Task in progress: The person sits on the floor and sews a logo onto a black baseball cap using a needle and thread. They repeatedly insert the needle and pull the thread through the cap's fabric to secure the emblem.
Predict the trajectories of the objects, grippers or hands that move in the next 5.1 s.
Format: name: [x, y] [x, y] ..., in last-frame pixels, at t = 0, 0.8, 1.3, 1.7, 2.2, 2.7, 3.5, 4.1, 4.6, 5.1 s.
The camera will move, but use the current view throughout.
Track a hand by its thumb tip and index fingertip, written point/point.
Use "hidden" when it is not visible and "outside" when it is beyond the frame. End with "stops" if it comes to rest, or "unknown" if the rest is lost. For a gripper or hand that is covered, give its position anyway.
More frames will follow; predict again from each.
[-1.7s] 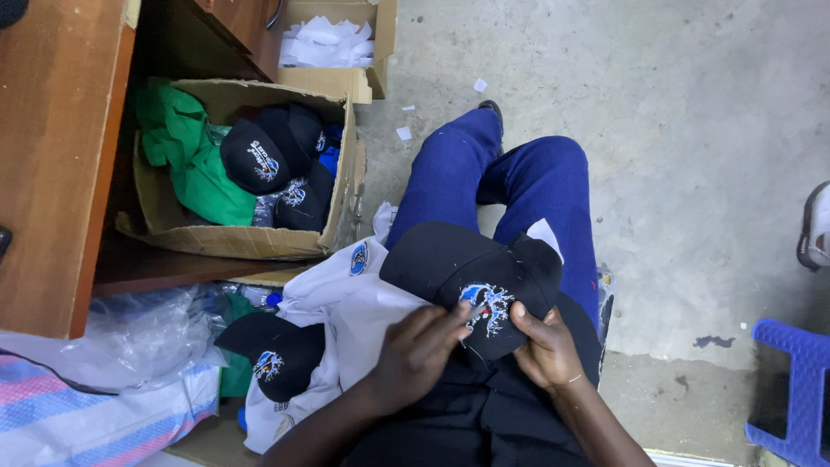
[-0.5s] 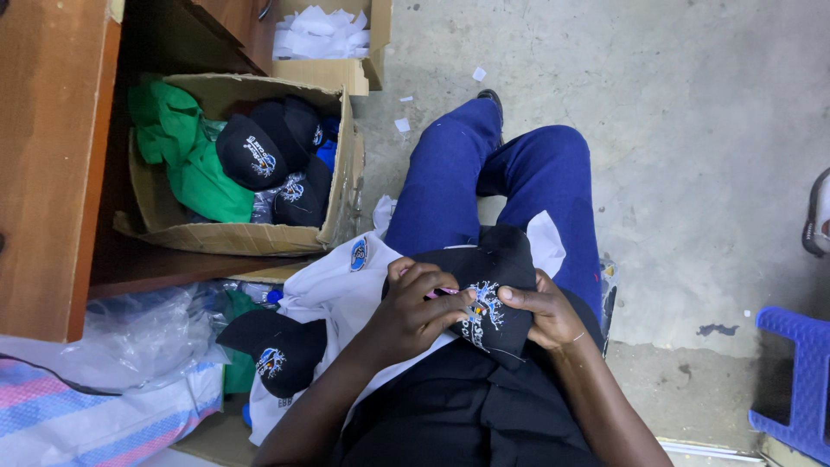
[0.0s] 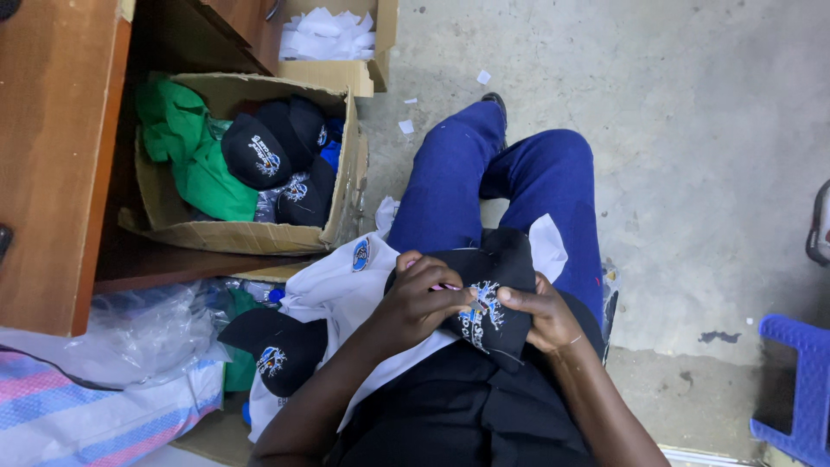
small metal thread snips with pink handle: [449, 289] [451, 288] [474, 325] [478, 326] [479, 321] stops
left hand: [470, 312]/[468, 309] [473, 308]/[477, 298] [483, 349]/[473, 320] [490, 348]/[482, 318] [490, 343]/[477, 313] [489, 339]/[478, 319] [486, 339]/[478, 321] [487, 339]/[477, 316] [485, 331]/[485, 300] [480, 334]/[479, 303]
right hand: [494, 300]/[488, 290] [497, 299]/[490, 285] [522, 304]/[510, 269] [519, 309]/[527, 266] [519, 306]/[525, 271] [521, 305]/[524, 274] [525, 313]/[534, 271] [520, 318]/[528, 275] [520, 316]/[522, 275] [521, 316]/[513, 284]

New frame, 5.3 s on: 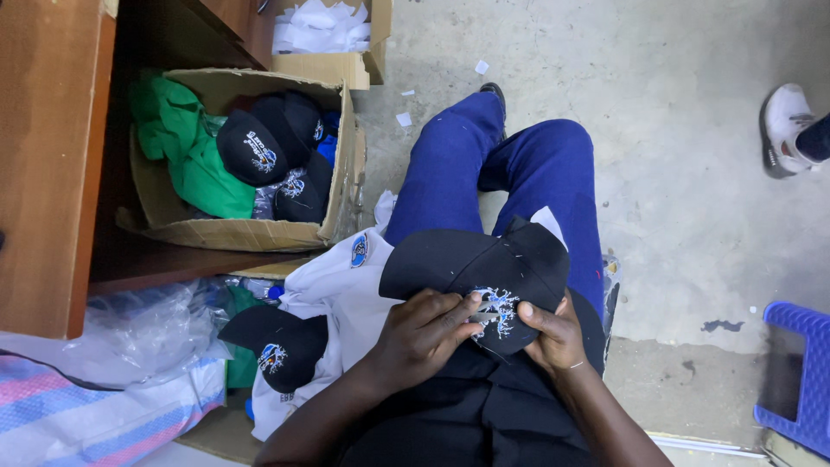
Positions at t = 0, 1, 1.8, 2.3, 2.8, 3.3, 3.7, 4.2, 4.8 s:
small metal thread snips with pink handle: [479, 314] [480, 308] [477, 315] [470, 314] [465, 310] [468, 309] [466, 301] [464, 305] [470, 297]
left hand: [480, 333]/[479, 303] [481, 328]/[476, 303] [470, 332]/[480, 303] [465, 321]/[476, 302] [464, 330]/[478, 302] [462, 322]/[475, 301] [464, 316]/[475, 311] [465, 318]/[477, 300] [468, 309]/[474, 301]
right hand: [521, 313]/[515, 277] [519, 319]/[511, 279] [514, 319]/[503, 278] [509, 319]/[502, 288] [507, 313]/[498, 289] [507, 313]/[495, 289] [508, 304]/[493, 279] stops

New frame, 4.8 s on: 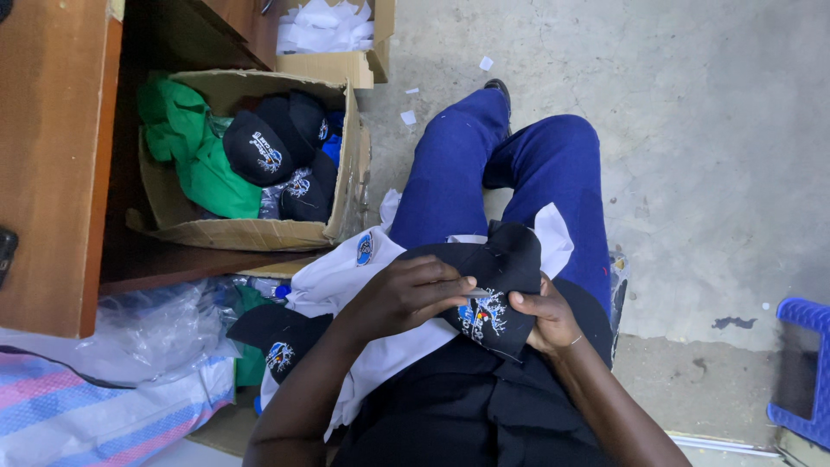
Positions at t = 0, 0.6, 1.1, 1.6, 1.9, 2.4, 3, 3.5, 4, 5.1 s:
small metal thread snips with pink handle: [472, 293] [481, 314] [485, 309] [482, 308] [481, 312] [491, 313] [483, 305] [480, 303] [457, 284] [461, 287]
left hand: [471, 306]/[477, 297] [484, 328]/[485, 303] [485, 329]/[487, 304] [479, 325]/[484, 300] [479, 326]/[483, 301] [492, 332]/[491, 305] [482, 326]/[485, 299] [479, 321]/[487, 298] [463, 301]/[488, 292] [469, 298]/[488, 292]
right hand: [507, 300]/[494, 279] [527, 281]/[511, 275] [531, 282]/[509, 277] [530, 283]/[508, 275] [526, 286]/[508, 280] [527, 286]/[508, 279] [528, 279]/[513, 285] [529, 277]/[514, 283] [523, 279]/[512, 291] [521, 279]/[509, 289]

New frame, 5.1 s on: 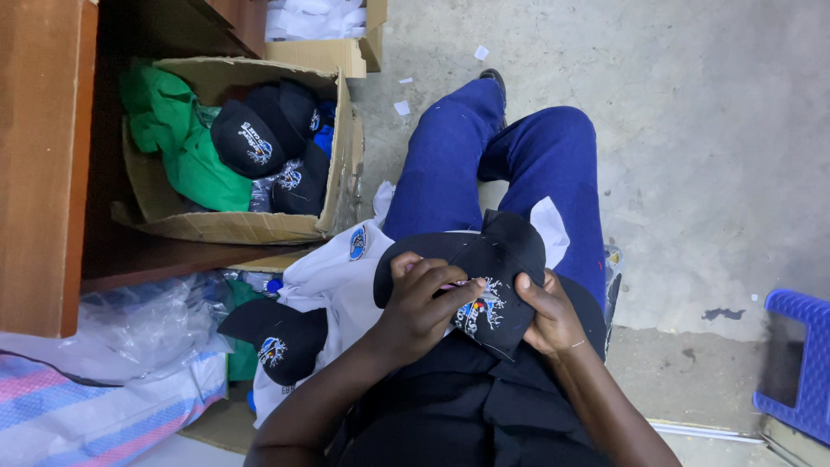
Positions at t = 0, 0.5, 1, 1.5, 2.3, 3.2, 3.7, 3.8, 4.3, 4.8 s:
small metal thread snips with pink handle: [455, 285] [456, 295] [460, 290] [458, 292] [481, 306] [457, 289] [456, 289] [454, 289] [477, 306] [479, 316]
left hand: [464, 296]/[483, 291] [471, 314]/[485, 297] [473, 310]/[491, 300] [462, 303]/[479, 301] [474, 315]/[482, 302] [461, 305]/[480, 306] [462, 304]/[484, 303] [455, 302]/[481, 302] [474, 326]/[477, 300] [475, 337]/[479, 315]
right hand: [516, 277]/[504, 287] [514, 279]/[502, 282] [512, 278]/[501, 285] [507, 278]/[498, 285] [522, 273]/[500, 267] [512, 265]/[501, 279] stops

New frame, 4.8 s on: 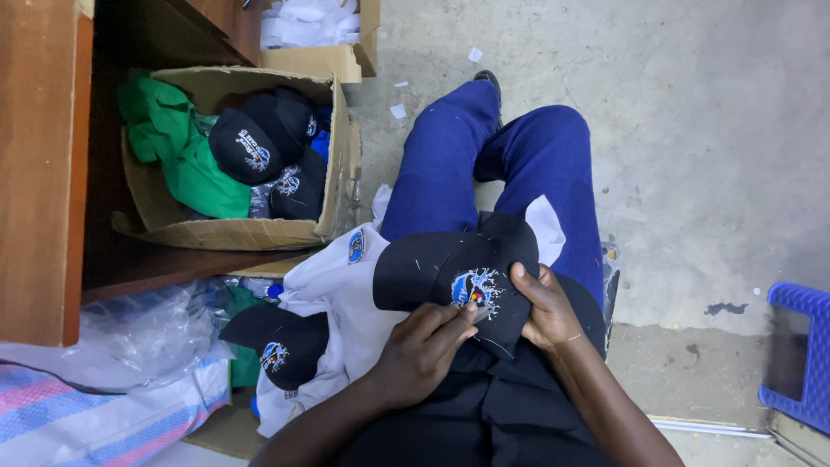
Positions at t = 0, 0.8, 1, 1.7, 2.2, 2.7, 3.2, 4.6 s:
black baseball cap with embroidered logo: [463, 275] [466, 263] [473, 257] [472, 263] [471, 264] [473, 263] [472, 261] [488, 243]
small metal thread snips with pink handle: [476, 315] [458, 269] [459, 298] [473, 304] [464, 305] [469, 303] [465, 305] [474, 296]
left hand: [473, 337]/[476, 314] [466, 287]/[463, 258] [463, 312]/[459, 286] [472, 321]/[480, 302] [465, 316]/[460, 297] [467, 318]/[470, 298] [462, 325]/[463, 306] [474, 312]/[469, 295]
right hand: [515, 274]/[496, 276] [495, 292]/[492, 269] [514, 279]/[500, 256] [512, 282]/[501, 262] [508, 286]/[497, 257] [510, 288]/[499, 257] [511, 287]/[497, 257] [526, 282]/[515, 249]

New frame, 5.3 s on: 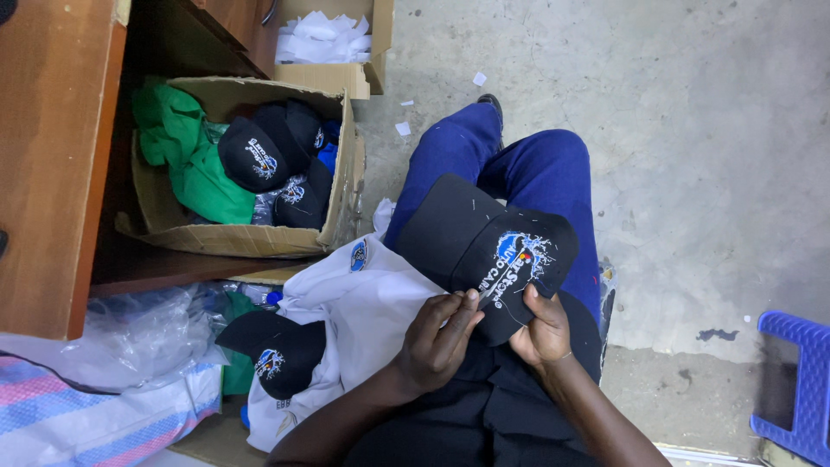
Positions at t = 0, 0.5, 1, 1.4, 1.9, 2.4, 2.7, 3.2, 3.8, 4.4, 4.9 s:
black baseball cap with embroidered logo: [490, 254] [492, 252] [483, 263] [473, 271] [473, 272] [485, 265] [485, 273] stops
small metal thread snips with pink handle: [480, 302] [482, 299] [478, 308] [478, 313] [472, 313] [462, 303] [462, 309] [463, 314] [463, 316] [469, 311] [470, 310]
left hand: [478, 317]/[475, 302] [480, 315]/[479, 299] [477, 323]/[476, 300] [476, 324]/[482, 312] [467, 330]/[468, 313] [460, 317]/[459, 294] [461, 320]/[466, 300] [461, 326]/[465, 313] [461, 327]/[468, 311] [466, 319]/[473, 304] [466, 323]/[469, 305]
right hand: [527, 294]/[516, 264] [531, 291]/[518, 264] [537, 280]/[509, 272] [525, 285]/[505, 273] [523, 290]/[501, 272] [518, 310]/[510, 267] [519, 322]/[510, 287] stops

